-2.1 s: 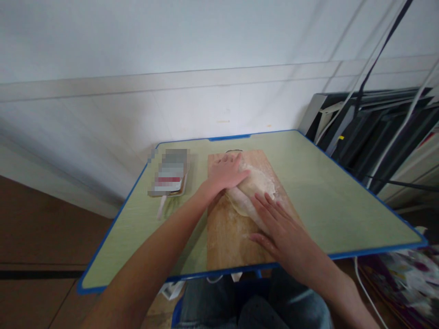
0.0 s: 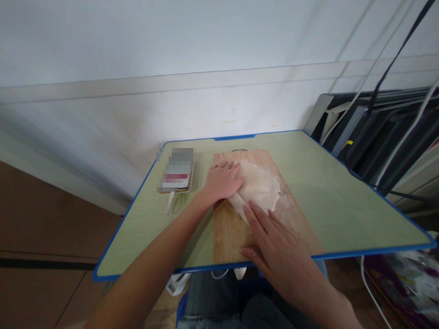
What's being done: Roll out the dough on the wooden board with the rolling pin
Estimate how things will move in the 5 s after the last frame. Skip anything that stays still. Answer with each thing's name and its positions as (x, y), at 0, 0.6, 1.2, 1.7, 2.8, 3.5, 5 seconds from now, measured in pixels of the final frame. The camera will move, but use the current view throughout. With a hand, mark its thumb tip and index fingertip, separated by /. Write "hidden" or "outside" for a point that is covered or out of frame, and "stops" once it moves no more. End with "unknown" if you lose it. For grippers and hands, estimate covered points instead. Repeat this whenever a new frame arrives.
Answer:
left hand: (243, 175)/(241, 165) (245, 171)/(238, 161) (247, 165)/(239, 165) (244, 169)/(239, 168) (244, 171)/(240, 170) (247, 169)/(243, 162) (250, 175)/(245, 150)
right hand: (247, 242)/(242, 208) (256, 234)/(246, 208) (261, 228)/(252, 204) (260, 230)/(248, 205) (262, 233)/(247, 208) (259, 232)/(248, 203) (269, 237)/(245, 203)

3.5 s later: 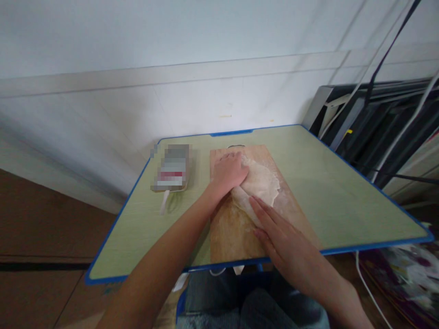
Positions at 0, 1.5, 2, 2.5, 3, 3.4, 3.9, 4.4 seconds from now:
wooden rolling pin: (246, 200) (240, 197) (240, 197) (240, 198) (242, 172) (237, 160) (241, 163) (252, 175)
left hand: (244, 165)/(240, 158) (247, 171)/(242, 146) (249, 171)/(239, 142) (241, 165)/(234, 142) (230, 160)/(225, 155) (228, 148)/(222, 155) (232, 155)/(224, 156) (237, 169)/(236, 164)
right hand: (257, 230)/(245, 201) (266, 234)/(242, 201) (261, 230)/(242, 202) (266, 226)/(245, 203) (252, 167)/(248, 155) (238, 139)/(236, 139) (244, 146)/(244, 147) (267, 182)/(270, 179)

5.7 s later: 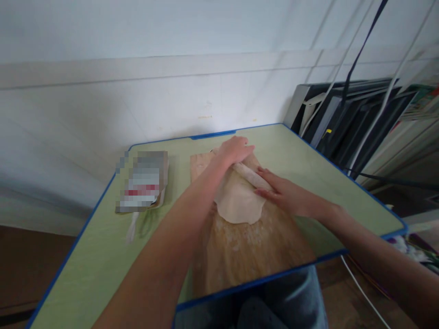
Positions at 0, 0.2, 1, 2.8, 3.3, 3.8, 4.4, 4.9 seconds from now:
wooden rolling pin: (251, 176) (249, 177) (254, 145) (253, 143) (260, 140) (263, 138) (262, 139) (257, 144)
flat sheet of dough: (239, 195) (239, 195) (240, 189) hidden (238, 200) (239, 200) (251, 207) (237, 213)
left hand: (253, 146)/(248, 148) (245, 146)/(240, 133) (222, 211)/(236, 208) unknown
right hand: (255, 189)/(245, 179) (256, 189)/(249, 177) (271, 168)/(269, 159) (272, 168)/(269, 159) (275, 164)/(273, 157) (275, 163)/(274, 156) (277, 163)/(275, 155) (273, 165)/(271, 157)

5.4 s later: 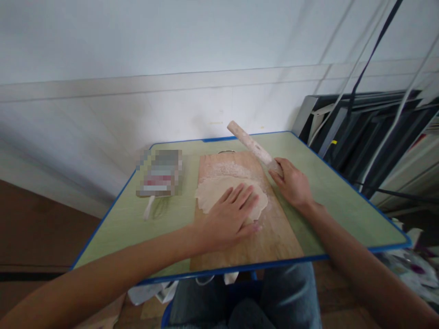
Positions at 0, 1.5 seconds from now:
wooden rolling pin: (257, 151) (243, 198)
flat sheet of dough: (230, 197) (238, 203)
left hand: (260, 231)/(258, 200) (230, 193)/(230, 176)
right hand: (270, 170)/(270, 163) (265, 188)/(256, 177)

